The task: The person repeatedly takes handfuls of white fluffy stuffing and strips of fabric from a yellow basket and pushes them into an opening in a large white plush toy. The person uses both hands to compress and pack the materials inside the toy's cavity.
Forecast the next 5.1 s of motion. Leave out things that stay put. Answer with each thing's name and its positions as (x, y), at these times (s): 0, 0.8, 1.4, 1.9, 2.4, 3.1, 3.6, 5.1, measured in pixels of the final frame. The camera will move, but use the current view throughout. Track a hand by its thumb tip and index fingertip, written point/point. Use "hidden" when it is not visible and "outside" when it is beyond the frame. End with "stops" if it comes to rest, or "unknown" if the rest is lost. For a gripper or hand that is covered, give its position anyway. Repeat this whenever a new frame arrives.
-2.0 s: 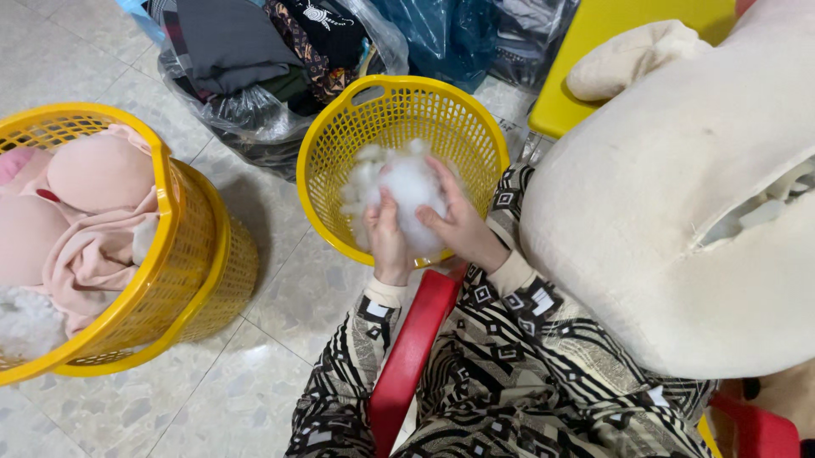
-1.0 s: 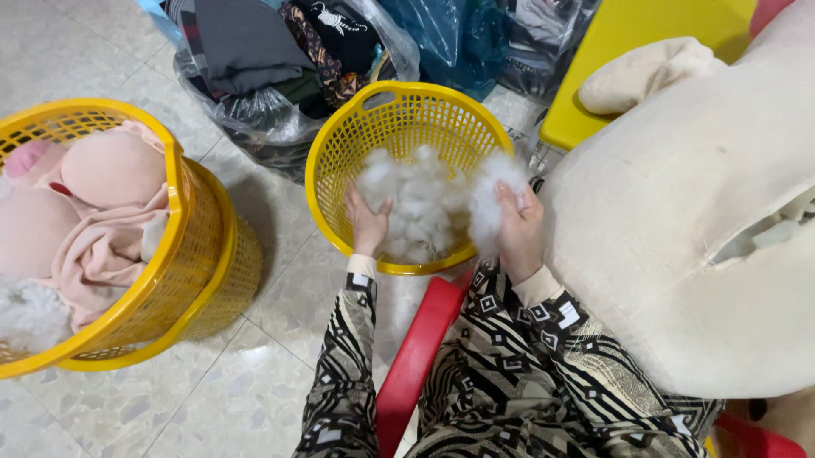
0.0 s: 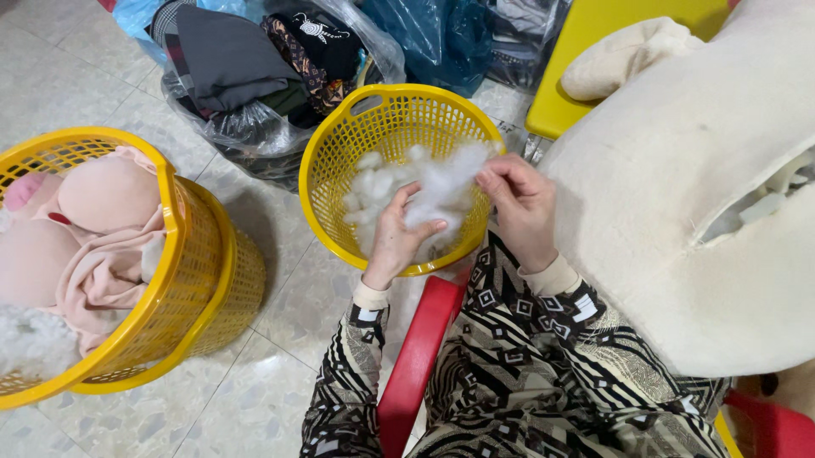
clump of white fluffy stuffing: (443, 188) (425, 193) (425, 186) (458, 134) (407, 199) (417, 195) (463, 180) (415, 204)
left hand: (444, 224)/(421, 183) (430, 237)/(411, 212) (441, 212)/(415, 175) (404, 225)/(391, 208) (392, 198)/(371, 178) (426, 208)/(406, 175) (422, 220)/(430, 204) (383, 191)/(397, 179)
right hand: (482, 176)/(479, 177) (444, 178)/(434, 166) (432, 180)/(431, 170) (457, 152)/(462, 124) (439, 191)/(431, 171) (444, 211)/(436, 183) (484, 151)/(479, 146) (416, 205)/(420, 195)

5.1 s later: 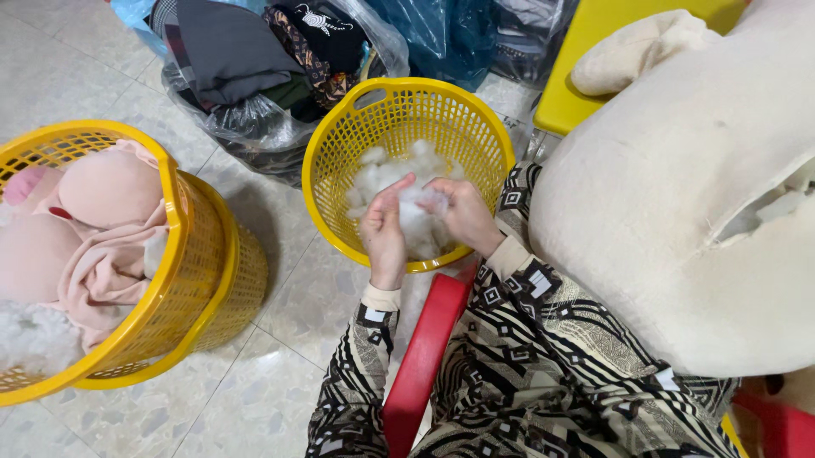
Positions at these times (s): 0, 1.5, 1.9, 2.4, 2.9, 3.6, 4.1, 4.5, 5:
large white plush toy: (739, 188) (795, 160) (775, 156) (764, 157) (781, 163) (786, 164) (769, 159) (752, 160) (719, 177)
small tuft of white stuffing: hidden hidden hidden (739, 165) (726, 246) outside (802, 176) (687, 164) (545, 125)
bundle of cream fabric strips: hidden hidden hidden (771, 135) (771, 135) (794, 131) (812, 127) (777, 179) (640, 141)
left hand: (387, 190)/(401, 178) (747, 159)/(745, 140) (729, 131)/(722, 130) (709, 129)/(696, 129) (691, 171)/(715, 139) outside (771, 197)/(784, 158) (692, 200)/(679, 170) (582, 140)/(584, 98)
right hand: (419, 204)/(423, 194) outside (717, 153)/(772, 109) (750, 170)/(762, 182) (722, 242)/(736, 249) outside (769, 221)/outside (706, 221)/outside (625, 196)/(747, 113)

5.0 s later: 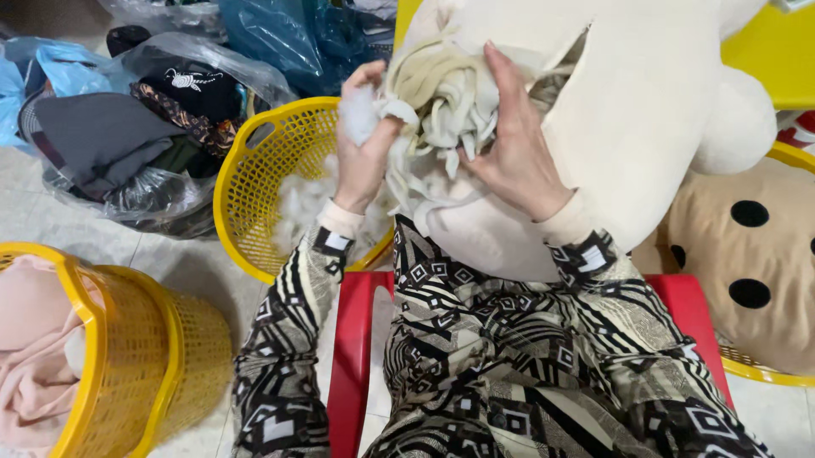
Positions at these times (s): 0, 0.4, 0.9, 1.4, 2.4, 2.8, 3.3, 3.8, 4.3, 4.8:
small tuft of white stuffing: (358, 114) (274, 141) (229, 195) (243, 229) hidden hidden hidden hidden hidden hidden
bundle of cream fabric strips: (439, 102) (342, 131) (304, 144) (329, 118) (338, 99) (344, 145) (344, 147) (262, 146) (265, 153) (321, 146)
left hand: (395, 117)/(381, 80) (297, 131)/(312, 105) (255, 181)/(245, 176) (249, 218)/(253, 215) (262, 163)/(207, 130) (230, 142)/(229, 138) (296, 156)/(291, 129) (135, 140)/(116, 118) (181, 146)/(164, 125) (262, 147)/(250, 132)
right hand: (452, 154)/(493, 52) (346, 139)/(353, 65) (318, 115)/(303, 93) (340, 76)/(336, 70) (345, 69)/(341, 58) (343, 132)/(325, 110) (347, 148)/(313, 110) (379, 147)/(369, 126) (340, 161)/(348, 111) (305, 157)/(291, 95)

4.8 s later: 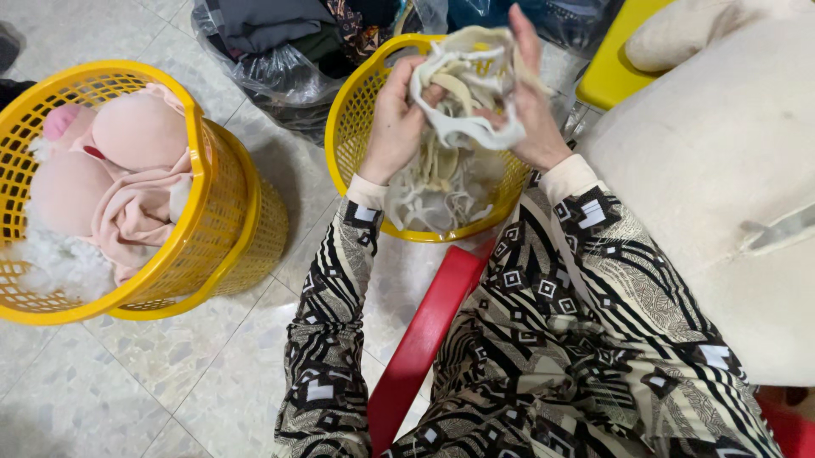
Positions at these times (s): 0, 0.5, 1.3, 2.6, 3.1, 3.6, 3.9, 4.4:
large white plush toy: (751, 193) (751, 193) (751, 193) outside outside outside outside outside
bundle of cream fabric strips: (461, 102) (450, 125) (463, 148) stops
large wad of white fluffy stuffing: hidden hidden hidden (781, 203) (796, 195) (811, 188) (744, 190) (777, 171)
left hand: (440, 86)/(437, 65) (417, 64)/(420, 61) (442, 150)/(440, 60) (743, 183)/(752, 165) outside/(810, 109) (779, 199)/(789, 110) (734, 167)/(736, 159) (738, 169)/(736, 163)
right hand: (470, 113)/(498, 41) (491, 109)/(486, 97) (477, 155)/(481, 80) outside (756, 192)/(776, 181) outside (732, 218)/(778, 204) outside

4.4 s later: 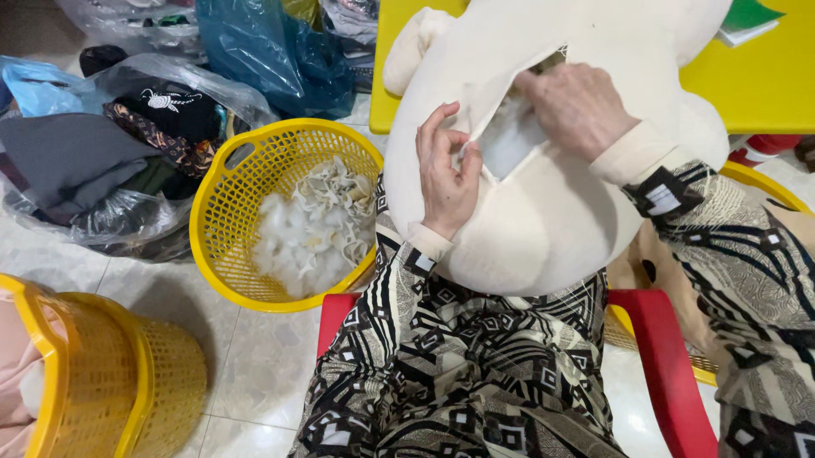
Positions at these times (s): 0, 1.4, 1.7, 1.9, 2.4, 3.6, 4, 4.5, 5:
large white plush toy: (535, 108) (506, 115) (481, 143) stops
large wad of white fluffy stuffing: (512, 134) hidden (352, 83) (260, 135) (281, 186) (302, 205) (323, 200) (316, 202) (295, 240)
left hand: (470, 148)/(466, 145) (434, 146)/(416, 114) (318, 189)/(313, 118) (274, 176)/(261, 148) (288, 227)/(286, 230) (280, 222)/(269, 202) (241, 225)/(235, 218) (286, 238)/(243, 213) (248, 239)/(246, 221)

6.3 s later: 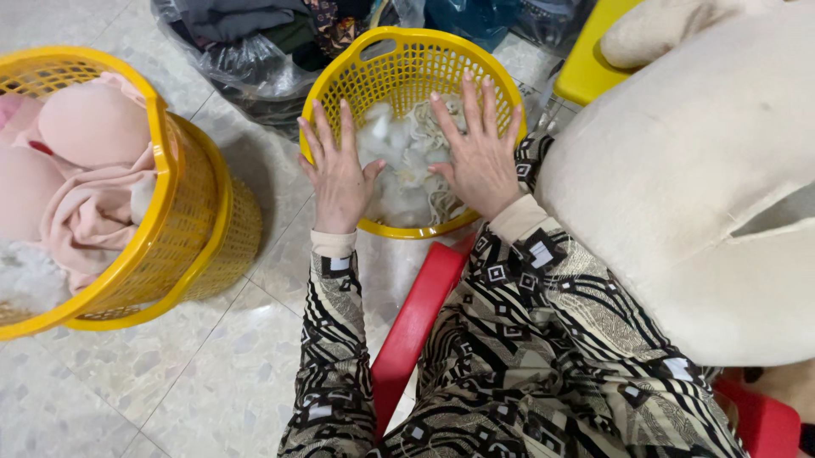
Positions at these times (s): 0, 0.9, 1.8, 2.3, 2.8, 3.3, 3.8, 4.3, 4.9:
large white plush toy: (739, 176) outside outside outside outside outside (802, 134) stops
bundle of cream fabric strips with fluff: hidden hidden (783, 130) outside (787, 146) outside outside (401, 68) (394, 85)
left hand: (384, 166)/(341, 103) (745, 178)/(733, 112) (701, 156)/(693, 155) (700, 135)/(697, 128) (710, 143)/(701, 125) (688, 152)/(684, 147) (727, 95)/outside (423, 123)/(400, 89) (404, 140)/(393, 118)
right hand: (427, 172)/(431, 91) (699, 226)/(758, 172) (709, 176)/(744, 145) outside (791, 199)/(790, 201) outside outside (442, 174)/(433, 119) (430, 121)/(456, 36)

